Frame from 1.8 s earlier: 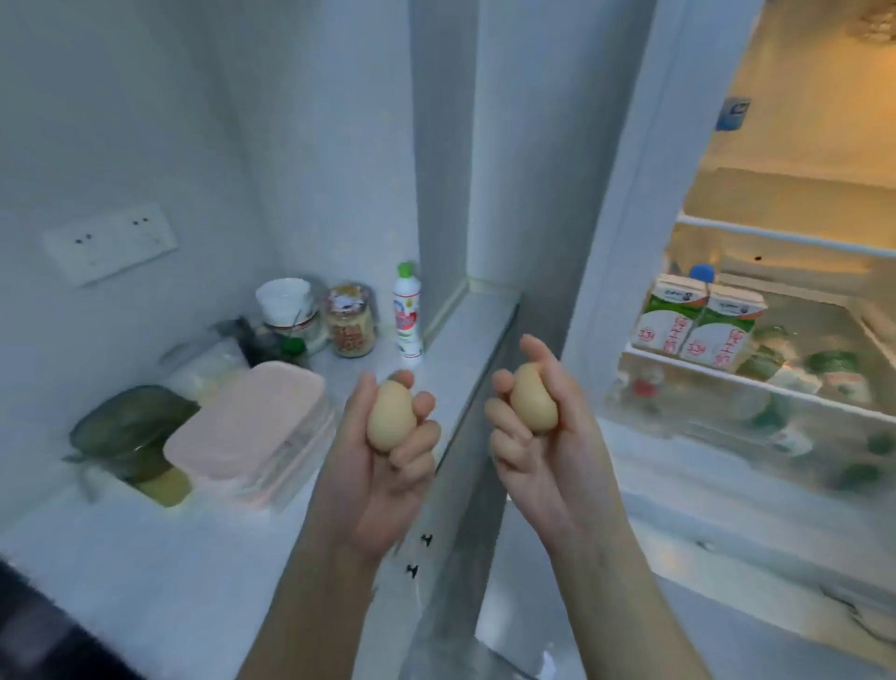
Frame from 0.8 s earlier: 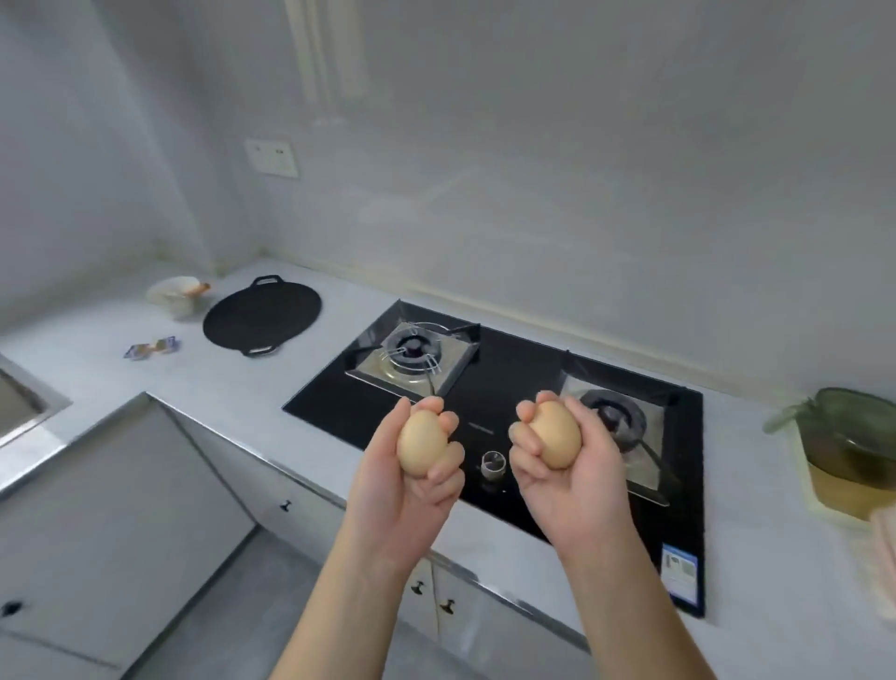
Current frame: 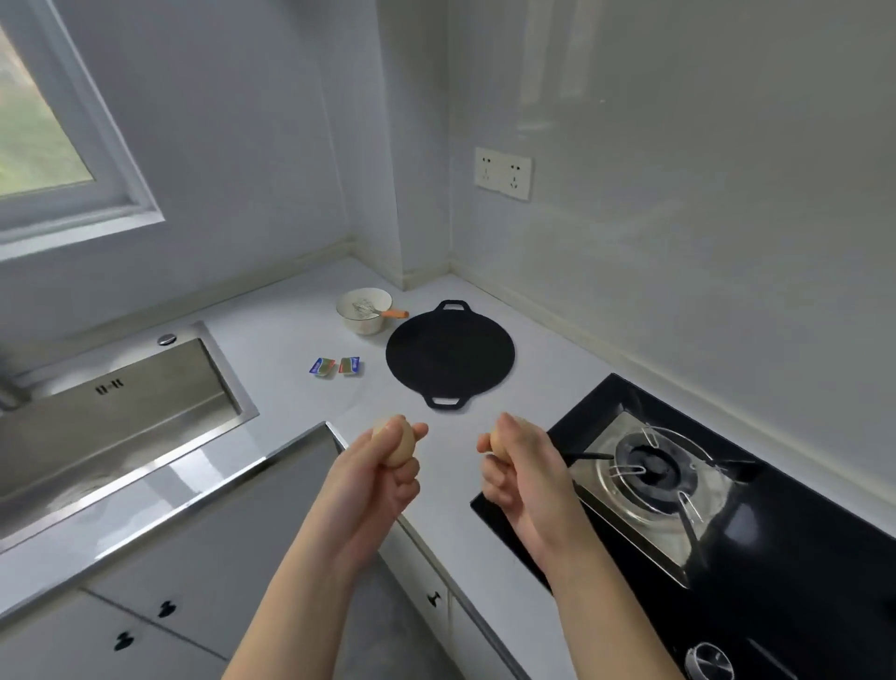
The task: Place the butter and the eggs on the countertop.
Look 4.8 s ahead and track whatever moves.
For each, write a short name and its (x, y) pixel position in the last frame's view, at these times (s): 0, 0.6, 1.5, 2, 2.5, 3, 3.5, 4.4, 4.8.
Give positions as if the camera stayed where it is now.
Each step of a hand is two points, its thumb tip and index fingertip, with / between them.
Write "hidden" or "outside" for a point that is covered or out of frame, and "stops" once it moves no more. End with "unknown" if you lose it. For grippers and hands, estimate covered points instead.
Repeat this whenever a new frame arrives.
light brown egg: (398, 442) (304, 335) (338, 332) (332, 318) hidden hidden hidden hidden hidden
brown egg: (501, 443) (370, 353) (368, 351) (366, 348) (366, 348) hidden hidden hidden hidden
left hand: (407, 422)/(384, 446) (314, 333)/(315, 330) (342, 331)/(344, 330) (353, 333)/(350, 327) (534, 494)/(543, 490) outside unknown
right hand: (492, 416)/(487, 440) (353, 345)/(357, 336) (351, 338)/(364, 338) (379, 337)/(386, 330) (576, 523)/(567, 500) outside unknown

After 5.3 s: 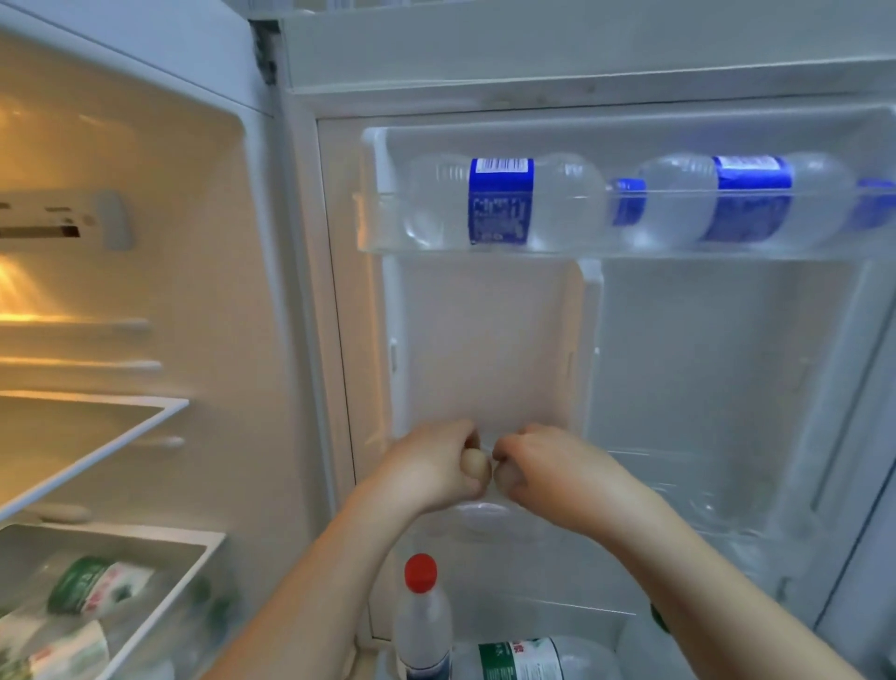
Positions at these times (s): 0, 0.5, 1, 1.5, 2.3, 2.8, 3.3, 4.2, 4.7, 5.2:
tan egg: (475, 465) (474, 469) (453, 455) (431, 425) (178, 674) hidden hidden hidden hidden hidden
pale egg: (504, 474) (503, 476) (505, 474) (512, 440) (444, 495) outside hidden hidden hidden hidden
left hand: (485, 466)/(476, 453) (480, 459)/(482, 453) (464, 468)/(472, 445) (451, 433)/(455, 417) (201, 590)/(181, 607) unknown
right hand: (502, 457)/(493, 454) (505, 457)/(482, 451) (509, 479)/(489, 457) (522, 454)/(504, 431) (418, 449)/(402, 455) outside unknown

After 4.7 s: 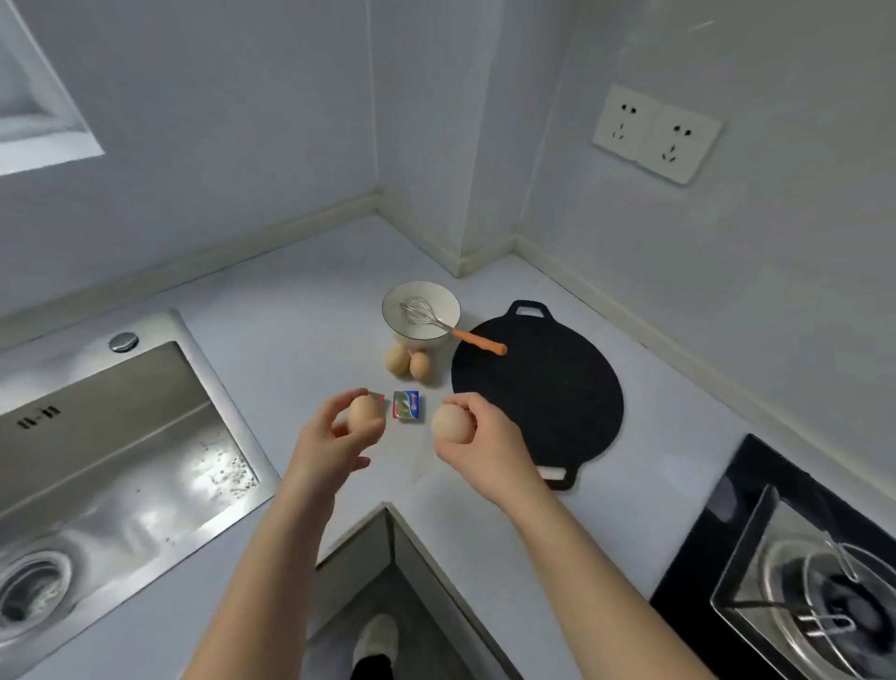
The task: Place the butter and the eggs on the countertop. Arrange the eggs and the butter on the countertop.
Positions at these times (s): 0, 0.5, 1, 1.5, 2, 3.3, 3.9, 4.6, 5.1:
tan egg: (365, 414) (321, 359) (334, 345) (337, 346) (337, 346) hidden hidden hidden hidden
pale egg: (452, 423) (357, 361) (356, 348) (365, 349) (365, 349) hidden hidden hidden hidden
left hand: (381, 422)/(373, 391) (323, 354)/(322, 342) (337, 347)/(333, 329) (328, 360)/(315, 330) (415, 415)/(418, 389) unknown
right hand: (439, 437)/(441, 398) (348, 364)/(361, 348) (350, 352)/(361, 338) (361, 361)/(369, 336) (455, 438)/(463, 411) unknown

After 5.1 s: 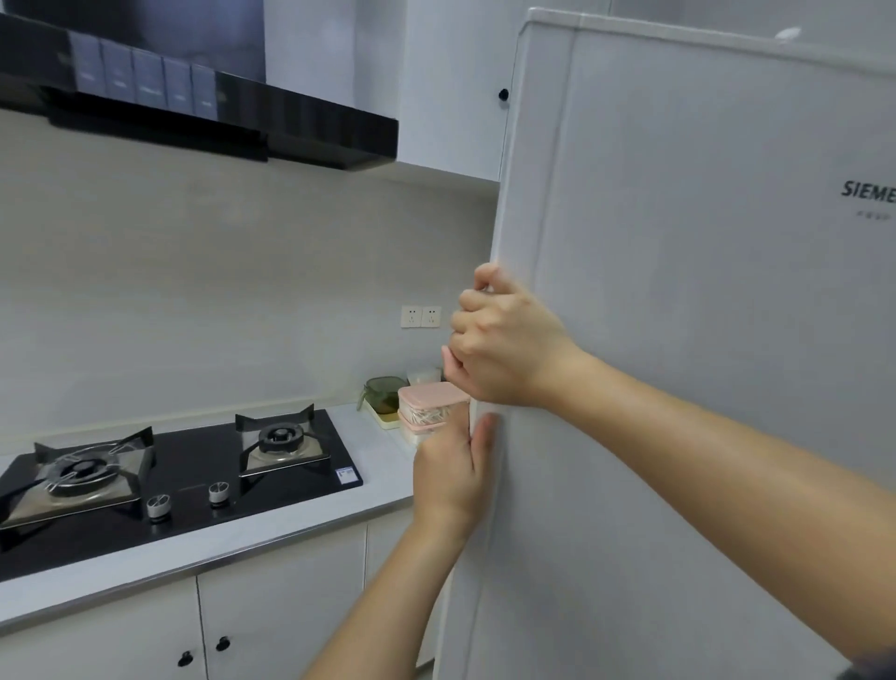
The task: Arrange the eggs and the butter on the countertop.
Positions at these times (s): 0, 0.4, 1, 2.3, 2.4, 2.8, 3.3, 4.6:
white refrigerator door: (714, 414) (621, 355) (622, 328) (649, 309) (650, 307) (647, 308) (610, 325) hidden
left hand: (485, 415)/(477, 429) (475, 348)/(482, 343) (509, 324)/(513, 345) (562, 318)/(562, 338) (565, 318)/(565, 338) (567, 318)/(566, 340) (468, 355)/(470, 353) outside
right hand: (450, 331)/(480, 341) (468, 302)/(488, 314) (517, 299)/(522, 306) (562, 287)/(567, 299) (565, 287)/(571, 298) (566, 287)/(572, 297) (496, 330)/(494, 332) outside

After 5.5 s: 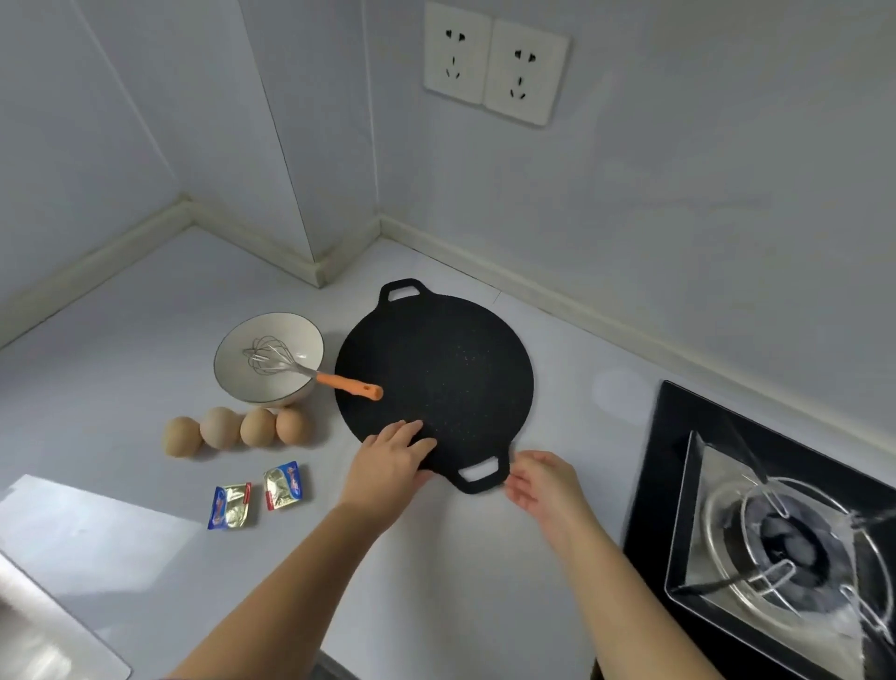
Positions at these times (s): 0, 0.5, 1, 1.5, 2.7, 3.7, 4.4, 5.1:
brown egg: (293, 425) (293, 425) (293, 425) (293, 425) (293, 425) (320, 429) (594, 415) (650, 363)
tan egg: (182, 436) (182, 436) (182, 436) (182, 436) (182, 436) (184, 458) (537, 423) (620, 362)
black round griddle pan: (434, 381) (422, 331) stops
left hand: (434, 465)/(438, 427) (427, 436)/(437, 403) (420, 462)/(442, 411) (431, 417)/(447, 370) (343, 484)/(356, 465) (198, 473)/(190, 432) (534, 436)/(550, 402) (616, 369)/(626, 340)
right hand: (517, 466)/(513, 461) (529, 379)/(528, 375) (527, 370)/(524, 368) (519, 367)/(514, 365) (406, 449)/(395, 431) (304, 438)/(323, 428) (587, 416)/(588, 401) (646, 363)/(651, 361)

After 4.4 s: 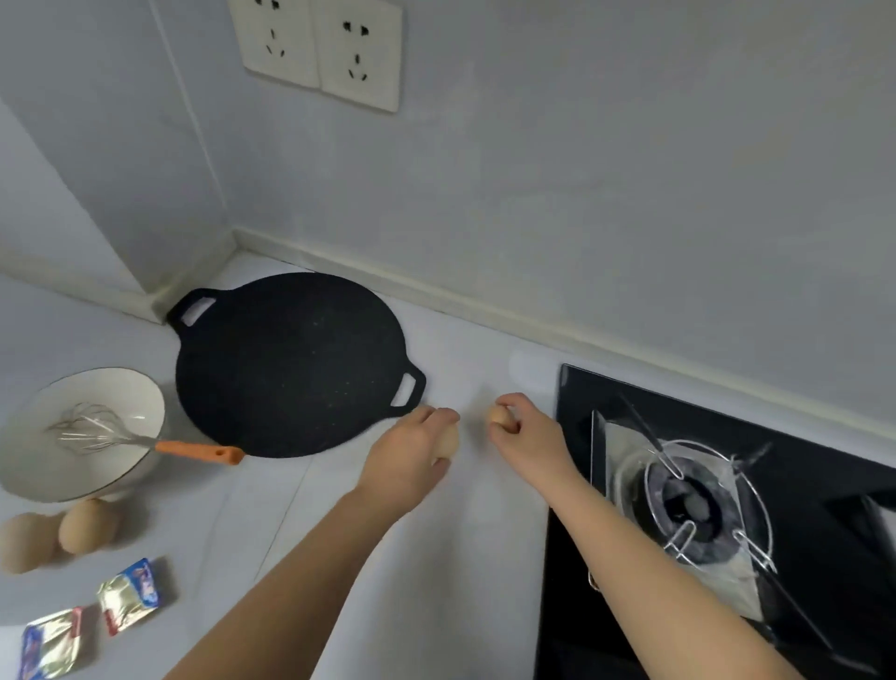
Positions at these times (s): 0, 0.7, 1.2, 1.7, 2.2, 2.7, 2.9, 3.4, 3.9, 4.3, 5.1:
light brown egg: (88, 526) (88, 526) (88, 526) (88, 526) (88, 526) (88, 526) (88, 526) (107, 524) (330, 487) (476, 434) (498, 349)
brown egg: (501, 418) (549, 350) stops
tan egg: (445, 439) (520, 354) (531, 347) stops
pale egg: (27, 541) (27, 541) (27, 541) (27, 541) (27, 541) (27, 541) (27, 541) (47, 547) (289, 494) (449, 426) (476, 344)
left hand: (444, 455)/(455, 414) (518, 362)/(523, 330) (532, 353)/(526, 341) (530, 365)/(519, 318) (421, 450)/(409, 424) (144, 562)/(126, 545) (35, 593)/outside (54, 552)/(50, 513) (301, 504)/(297, 468) (450, 435)/(453, 399) (474, 348)/(476, 319)
right hand: (494, 421)/(493, 404) (545, 351)/(549, 348) (556, 351)/(564, 353) (555, 363)/(569, 352) (471, 422)/(471, 397) (229, 528)/(225, 501) (129, 551)/(146, 505) (84, 533)/(115, 510) (314, 499)/(325, 466) (463, 447)/(474, 421) (495, 353)/(502, 351)

